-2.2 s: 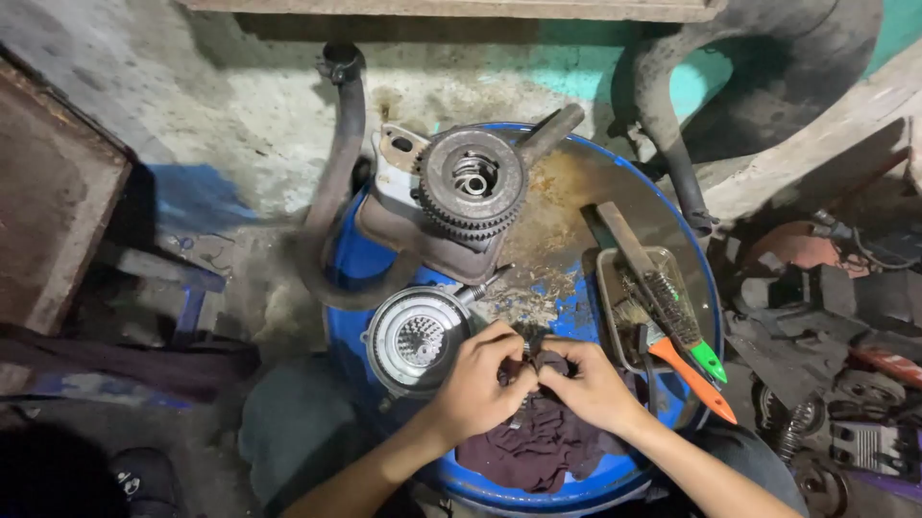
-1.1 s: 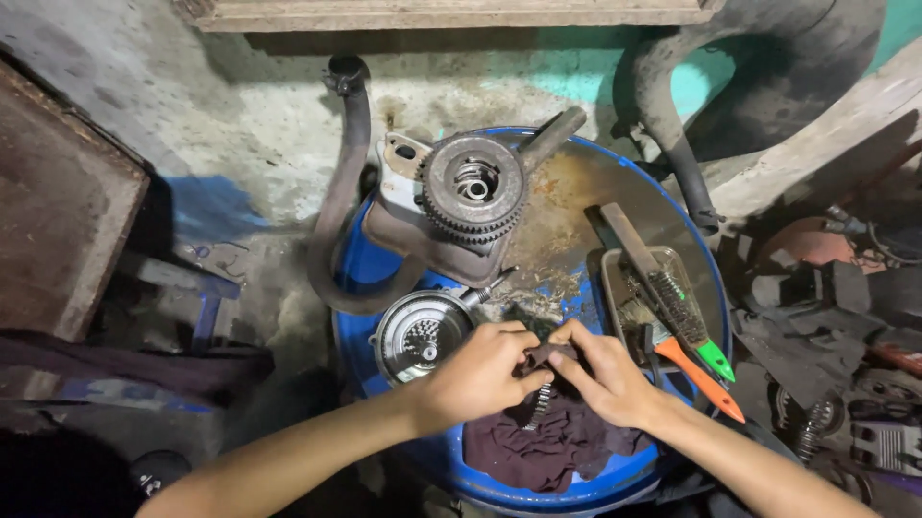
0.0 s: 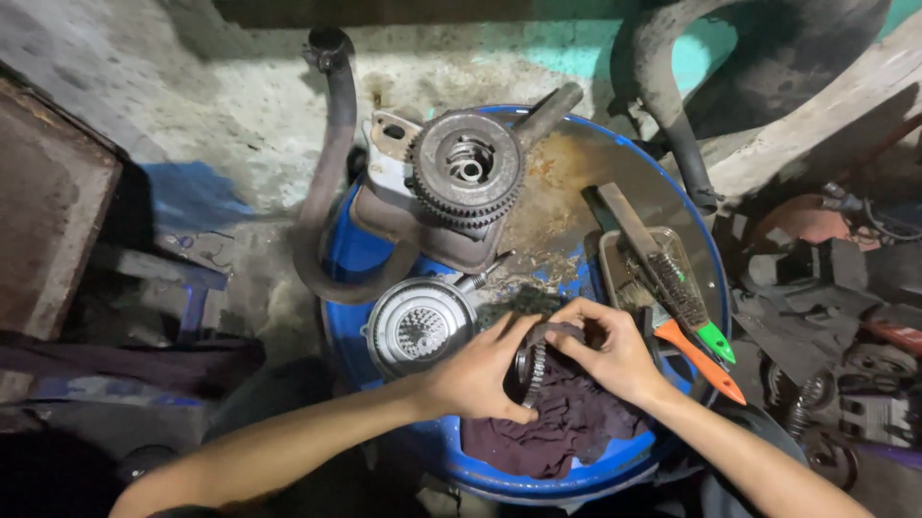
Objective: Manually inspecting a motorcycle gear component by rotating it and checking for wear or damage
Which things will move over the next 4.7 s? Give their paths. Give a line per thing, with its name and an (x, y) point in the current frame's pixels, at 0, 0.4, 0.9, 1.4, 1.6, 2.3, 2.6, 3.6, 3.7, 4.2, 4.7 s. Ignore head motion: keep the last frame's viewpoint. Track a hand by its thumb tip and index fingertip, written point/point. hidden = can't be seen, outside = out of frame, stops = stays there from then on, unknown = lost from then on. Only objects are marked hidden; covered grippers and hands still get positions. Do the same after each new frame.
small strip of dark sandpaper: (558, 332) (554, 340) (547, 333) (548, 336) (536, 335) (536, 343) stops
left hand: (535, 424)/(547, 317) (536, 422)/(540, 316) (535, 341)/(537, 325) (532, 343)/(525, 332) (526, 342)/(520, 331) (521, 346)/(528, 363) (524, 343)/(522, 369) (528, 346)/(505, 367) (527, 349)/(499, 364) (521, 347)/(503, 372) (519, 345)/(500, 371)
right hand: (548, 338)/(542, 325) (545, 347)/(543, 334) (548, 341)/(544, 331) (551, 348)/(553, 342) (543, 343)/(548, 362) (541, 348)/(549, 374) (549, 351)/(539, 368) (546, 350)/(528, 361) (545, 351)/(529, 367) (551, 353)/(527, 360) (551, 346)/(523, 351)

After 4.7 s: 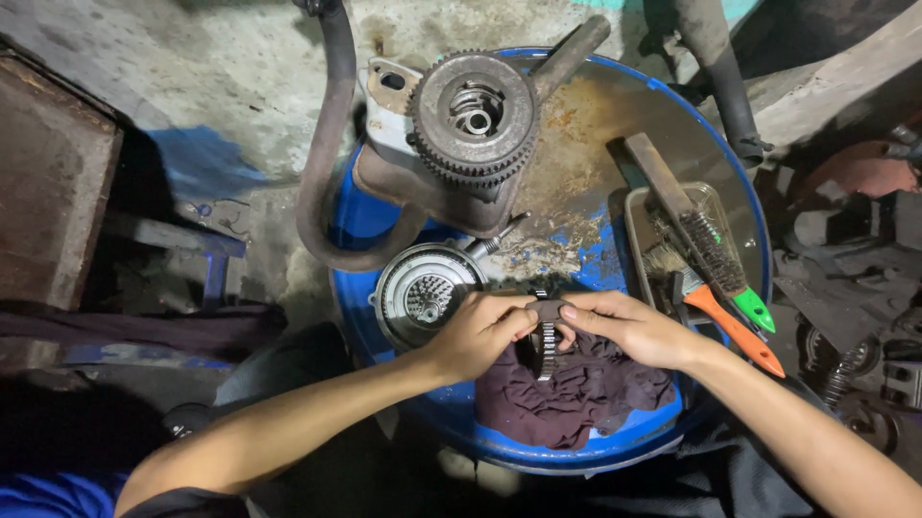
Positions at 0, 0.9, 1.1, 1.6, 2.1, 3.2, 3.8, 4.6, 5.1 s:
left hand: (532, 314)/(511, 341) (539, 318)/(523, 334) (545, 317)/(532, 339) (543, 332)/(510, 339) (536, 322)/(506, 339) (536, 321)/(503, 340) (542, 316)/(509, 337) (545, 323)/(518, 331) (529, 308)/(519, 314)
right hand: (567, 314)/(538, 318) (565, 315)/(560, 342) (569, 315)/(572, 344) (558, 318)/(568, 348) (554, 321)/(558, 344) (558, 325)/(555, 339) (558, 317)/(554, 331) (565, 318)/(565, 317) (554, 327)/(560, 322)

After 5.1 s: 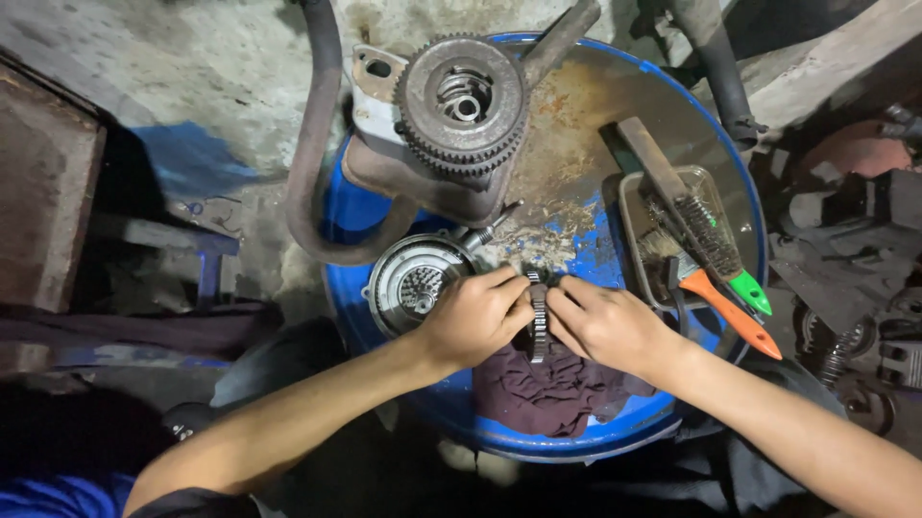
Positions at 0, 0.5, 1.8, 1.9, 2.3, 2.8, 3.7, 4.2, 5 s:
small strip of dark sandpaper: (540, 294) (546, 294) (565, 302) (565, 303) (559, 307) (550, 299) (543, 292) (549, 293) (550, 298)
left hand: (526, 294)/(515, 301) (536, 310)/(523, 307) (554, 328)/(553, 284) (554, 323)/(554, 286) (543, 304)/(542, 304) (534, 304)/(524, 308) (529, 301)/(522, 302) (533, 302)/(529, 293) (536, 294)/(536, 293)
right hand: (551, 313)/(557, 308) (558, 295)/(558, 300) (560, 306)/(551, 296) (560, 307)/(551, 295) (559, 311)/(553, 296) (562, 310)/(560, 309) (553, 307)/(554, 307) (564, 299)/(565, 296) (557, 314)/(561, 312)

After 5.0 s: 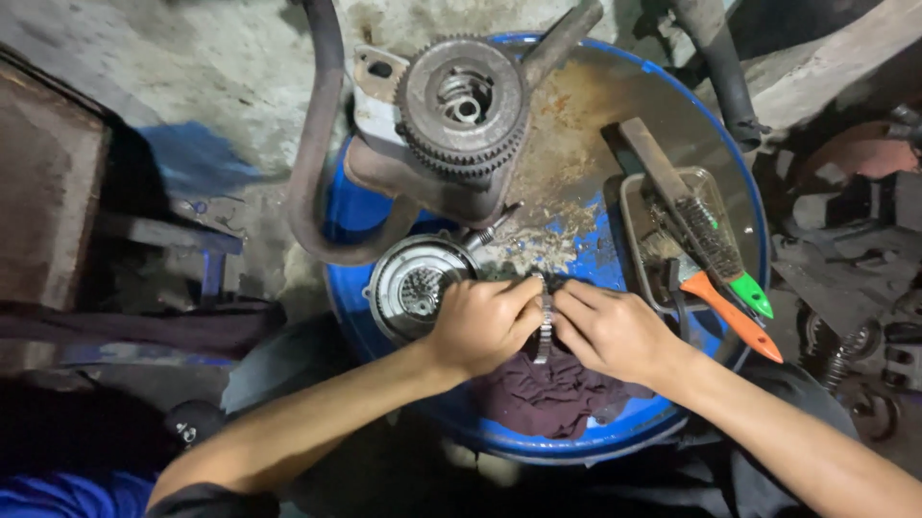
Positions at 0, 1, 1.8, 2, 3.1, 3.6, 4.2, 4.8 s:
small strip of dark sandpaper: (547, 301) (554, 307) (551, 315) (551, 319) (547, 304) (554, 295) (551, 296) (558, 300)
left hand: (534, 297)/(534, 295) (548, 313)/(524, 320) (544, 319)/(525, 353) (548, 326)/(527, 355) (561, 285)/(557, 281) (559, 271)/(554, 282) (547, 274)/(546, 287) (549, 274)/(544, 281)
right hand: (555, 316)/(559, 314) (558, 317)/(561, 318) (560, 315)/(570, 329) (561, 317)/(570, 329) (551, 306)/(569, 335) (544, 289)/(569, 335) (546, 295)/(554, 336) (560, 293)/(585, 342)

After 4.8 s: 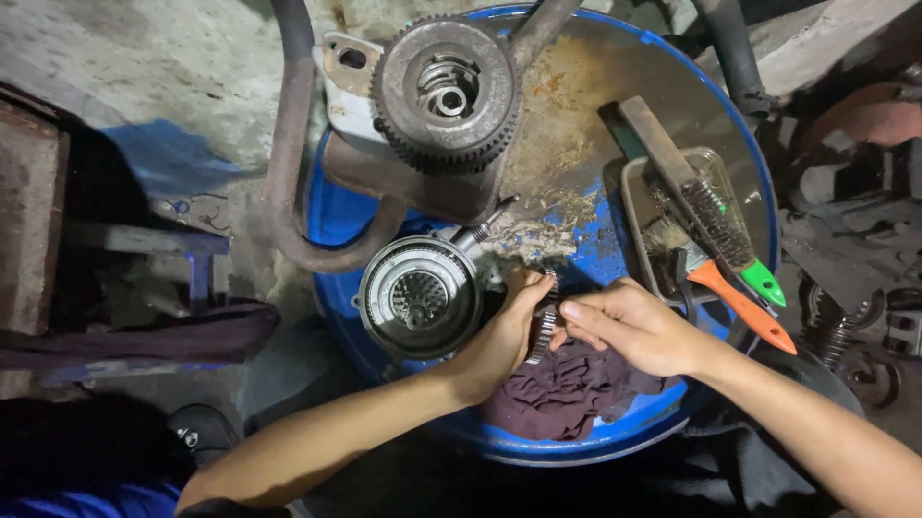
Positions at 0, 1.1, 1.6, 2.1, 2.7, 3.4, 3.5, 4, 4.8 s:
small strip of dark sandpaper: (562, 308) (558, 305) (552, 308) (553, 316) (559, 319) (562, 326) (548, 328) (555, 318) (560, 326)
right hand: (564, 302)/(592, 352) (550, 303)/(574, 346) (557, 308)/(573, 334) (553, 314)/(565, 349) (557, 318)/(562, 353) (569, 325)/(576, 357) (552, 325)/(566, 349) (558, 317)/(570, 342) (566, 330)/(580, 344)

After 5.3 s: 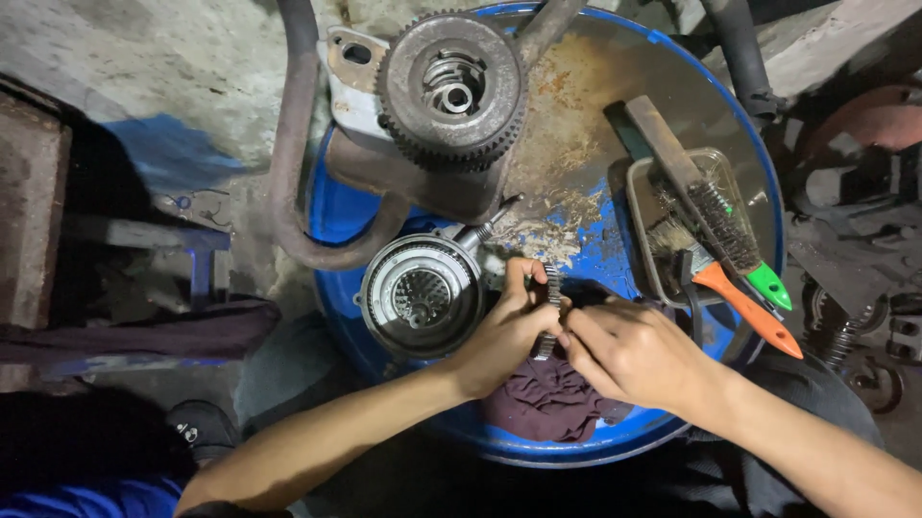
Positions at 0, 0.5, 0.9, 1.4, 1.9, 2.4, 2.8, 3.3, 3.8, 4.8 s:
small strip of dark sandpaper: (562, 328) (579, 305) (575, 304) (565, 315) (574, 307) (576, 304) (578, 301) (568, 309) stops
left hand: (559, 325)/(548, 282) (574, 319)/(558, 267) (557, 286)/(547, 257) (552, 301)/(553, 258) (561, 307)/(568, 256) (565, 308)/(567, 261) (562, 302)/(556, 261) (556, 310)/(555, 261) stops
right hand: (561, 336)/(577, 341) (593, 309)/(595, 338) (604, 295)/(609, 330) (575, 317)/(579, 335) (578, 311)/(578, 326) (578, 304)/(590, 334) (586, 297)/(598, 329) (578, 310)/(587, 335) (580, 309)/(587, 331) (575, 318)/(578, 332)

